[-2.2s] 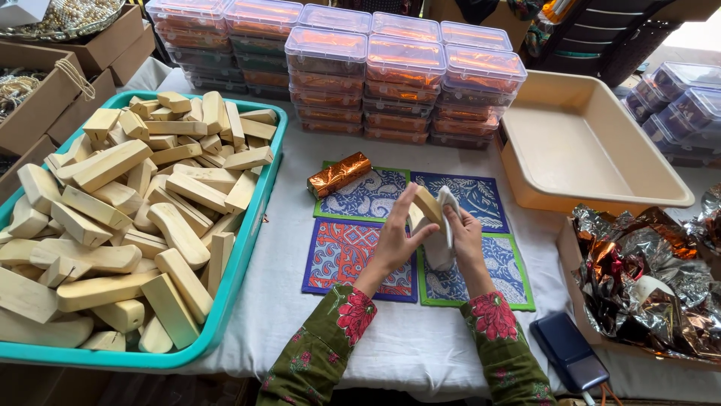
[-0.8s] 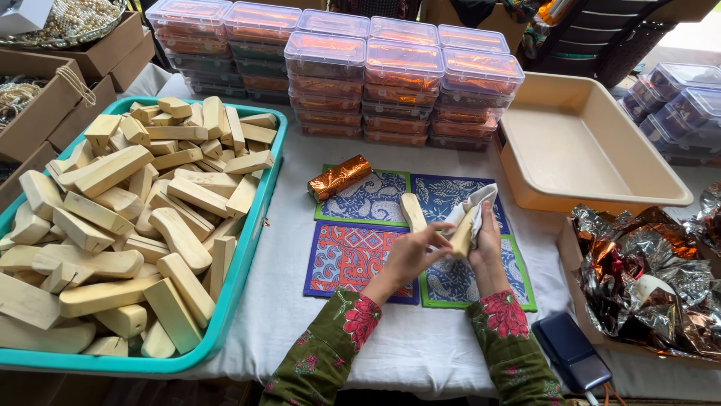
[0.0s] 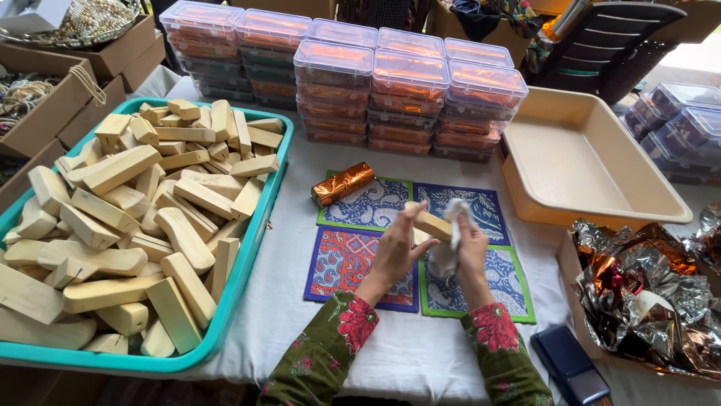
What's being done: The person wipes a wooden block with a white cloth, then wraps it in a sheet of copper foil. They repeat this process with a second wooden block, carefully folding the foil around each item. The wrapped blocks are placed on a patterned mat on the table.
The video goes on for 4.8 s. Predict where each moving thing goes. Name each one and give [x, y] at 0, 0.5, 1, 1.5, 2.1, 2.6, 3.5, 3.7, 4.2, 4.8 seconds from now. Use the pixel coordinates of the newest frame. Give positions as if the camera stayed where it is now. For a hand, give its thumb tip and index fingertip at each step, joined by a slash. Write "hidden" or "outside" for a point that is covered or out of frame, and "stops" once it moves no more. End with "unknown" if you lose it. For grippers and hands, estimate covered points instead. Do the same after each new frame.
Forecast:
pale wooden block: [431, 223] [454, 230] [434, 210] [435, 234] [386, 224] [408, 222] [401, 226] stops
white cloth: [453, 228] [454, 211] [439, 228] [457, 228] [461, 218] [471, 224] stops
left hand: [437, 246]/[418, 200] [453, 269]/[460, 229] [436, 257]/[427, 203] [441, 233]/[425, 214] [382, 210]/[369, 206] [413, 220]/[398, 205] stops
right hand: [463, 217]/[453, 218] [473, 214]/[452, 214] [458, 214]/[439, 213] [482, 213]/[464, 226] [449, 228]/[464, 205] [660, 183]/[663, 176] [603, 263]/[613, 261] [606, 256]/[616, 252] [622, 254]/[632, 256] [637, 224]/[639, 227]

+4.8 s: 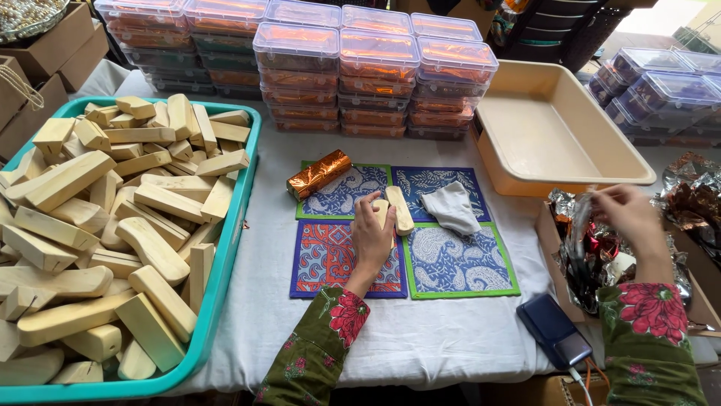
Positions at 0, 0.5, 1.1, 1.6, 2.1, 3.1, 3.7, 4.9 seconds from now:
pale wooden block: [382, 215] [398, 214] [370, 225] stops
round white stone: [620, 266] hidden hidden hidden hidden [660, 254] [620, 230] [599, 204]
red foil sheet: hidden hidden hidden hidden hidden [628, 232] [628, 232] [488, 48]
left hand: [395, 208]/[377, 195] [419, 215]/[410, 201] [587, 256]/[570, 252] [589, 264]/[580, 265] [599, 225]/[579, 231] [587, 228]/[573, 232] [576, 229]/[567, 230] [496, 111]/[475, 84]
right hand: [607, 195]/[609, 198] [579, 232]/[584, 224] [627, 217]/[633, 217] [630, 196]/[634, 196] [620, 203]/[613, 193] [645, 263]/[670, 249] [596, 246]/[609, 214] [579, 241]/[583, 221]

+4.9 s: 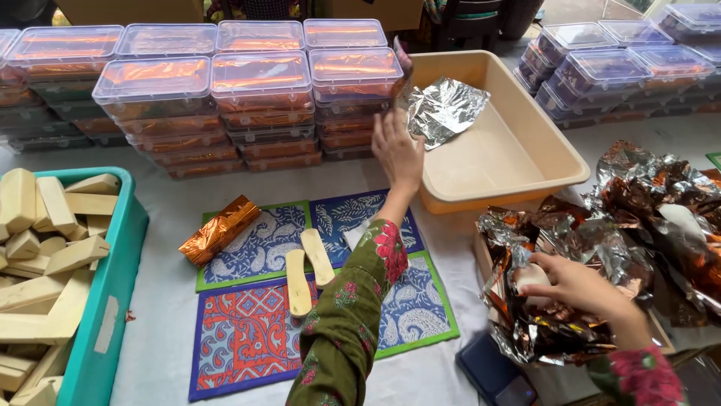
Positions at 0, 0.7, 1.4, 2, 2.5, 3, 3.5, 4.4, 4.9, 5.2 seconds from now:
round white stone: [532, 280] hidden hidden [512, 290] [512, 290] [512, 290] [512, 290] [527, 291] [588, 291] [634, 290]
red foil sheet: [402, 70] [421, 121] [422, 127] [420, 102] [438, 108] [451, 222] [453, 231] [428, 198] [563, 241] [580, 281]
bronze and silver foil sheet: [446, 109] [482, 121] [454, 168] [472, 132] [494, 157] [511, 227] [504, 205] [463, 197] [525, 235] hidden
left hand: [424, 139]/[395, 110] [430, 164]/[431, 145] [439, 174]/[440, 154] [406, 138]/[377, 125] [423, 161]/[441, 175] [423, 197]/[424, 192] [440, 235]/[426, 208] [440, 211]/[416, 187] [538, 260]/[536, 233] [551, 277]/[556, 271]
right hand: [526, 285]/[530, 257] [434, 158]/[439, 136] [448, 129]/[430, 144] [483, 144]/[478, 141] [498, 172]/[488, 167] [515, 237]/[515, 238] [523, 223]/[531, 202] [524, 277]/[530, 260] [535, 277]/[555, 259] [599, 293]/[652, 255]

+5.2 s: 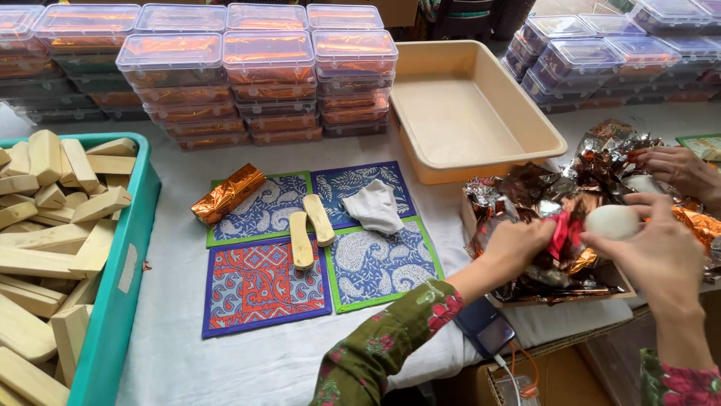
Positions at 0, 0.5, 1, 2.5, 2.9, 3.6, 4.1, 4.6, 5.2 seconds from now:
white cloth: [374, 206] [374, 206] [374, 206] [374, 206] [374, 206] [374, 206] [374, 206] [373, 207] [444, 222]
round white stone: [613, 223] [548, 227] [539, 226] hidden hidden [535, 265] stops
red foil sheet: [566, 235] [510, 242] [528, 261] stops
copper and silver foil sheet: hidden hidden hidden hidden hidden [232, 213] [315, 196] [285, 202] [248, 188]
left hand: [538, 233]/[543, 226] [527, 276]/[535, 269] [519, 211]/[497, 207] [531, 207]/[518, 207] [546, 148]/[529, 151] [302, 234]/[295, 231] [333, 278]/[320, 242] [288, 239]/[289, 217] [272, 232]/[268, 209]
right hand: [583, 243]/[632, 205] [534, 247]/[551, 223] [529, 237]/[544, 201] [535, 254]/[533, 223] [531, 254]/[528, 227] [362, 202]/[374, 186] [340, 210]/[348, 191] [368, 198]/[376, 188] [307, 235]/[313, 227]

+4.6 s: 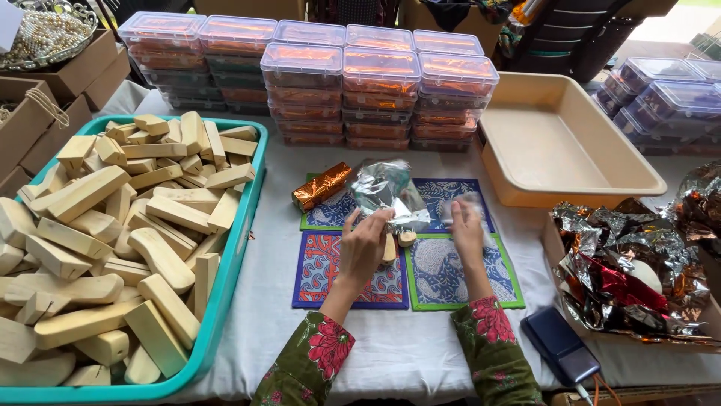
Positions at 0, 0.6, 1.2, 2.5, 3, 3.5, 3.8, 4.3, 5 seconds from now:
pale wooden block: [388, 248] [388, 248] [388, 248] [468, 204] [392, 201] [358, 216] [394, 205] [422, 215] [410, 234]
pale wooden block: [407, 235] [402, 211] [442, 219] [455, 202] [406, 222] [375, 236] [404, 219] [411, 219] [400, 243]
white cloth: [464, 211] [532, 235] stops
copper and silver foil sheet: [389, 194] [359, 177] [348, 182] [396, 211] [391, 228] [406, 211] [393, 202] [399, 219] [398, 214]
left hand: [385, 228]/[391, 207] [373, 219]/[373, 198] [373, 223]/[372, 201] [411, 265]/[416, 238] [419, 272]/[417, 248] [410, 267]/[417, 250] [416, 271]/[415, 248] [390, 241]/[379, 219] [397, 254]/[396, 213]
right hand: [452, 205]/[459, 198] [396, 229]/[401, 224] [444, 205]/[463, 189] [453, 211]/[470, 189] [406, 231]/[408, 202] [376, 250]/[379, 216] [402, 236]/[404, 204] [415, 223]/[426, 199] [405, 245]/[409, 223]

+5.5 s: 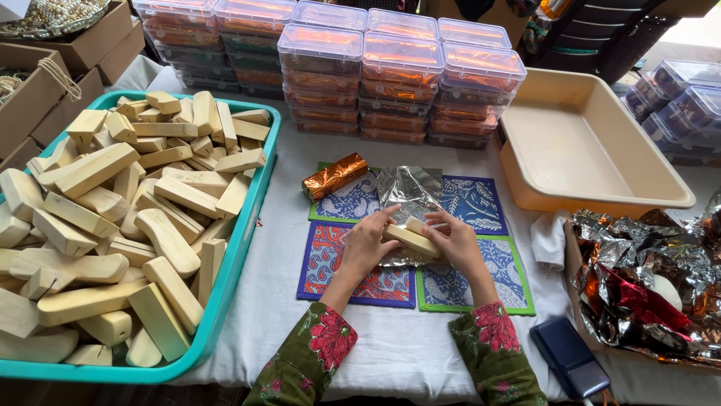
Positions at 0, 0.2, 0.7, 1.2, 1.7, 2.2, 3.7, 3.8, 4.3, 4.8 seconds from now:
left hand: [398, 243]/[397, 205] [402, 245]/[397, 211] [400, 253]/[392, 233] [399, 246]/[390, 237] [399, 252]/[398, 206] [396, 252]/[396, 210] [417, 274]/[412, 251] [414, 270]/[410, 258] [418, 253]/[412, 236] [403, 244]/[403, 234]
right hand: [422, 230]/[424, 216] [431, 223]/[432, 217] [430, 226]/[432, 217] [420, 231]/[419, 220] [413, 254]/[412, 225] [427, 253]/[425, 219] [429, 255]/[422, 224] [431, 255]/[422, 224] [426, 255]/[421, 221] [427, 248]/[424, 220]

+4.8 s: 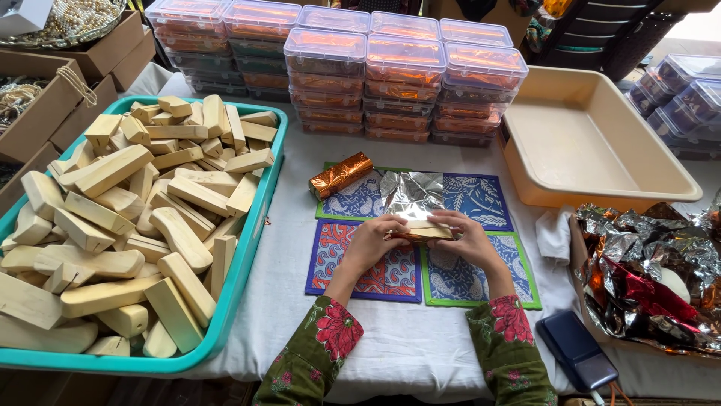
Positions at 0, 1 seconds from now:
right hand: [430, 245]/[427, 217] [434, 227]/[431, 231]

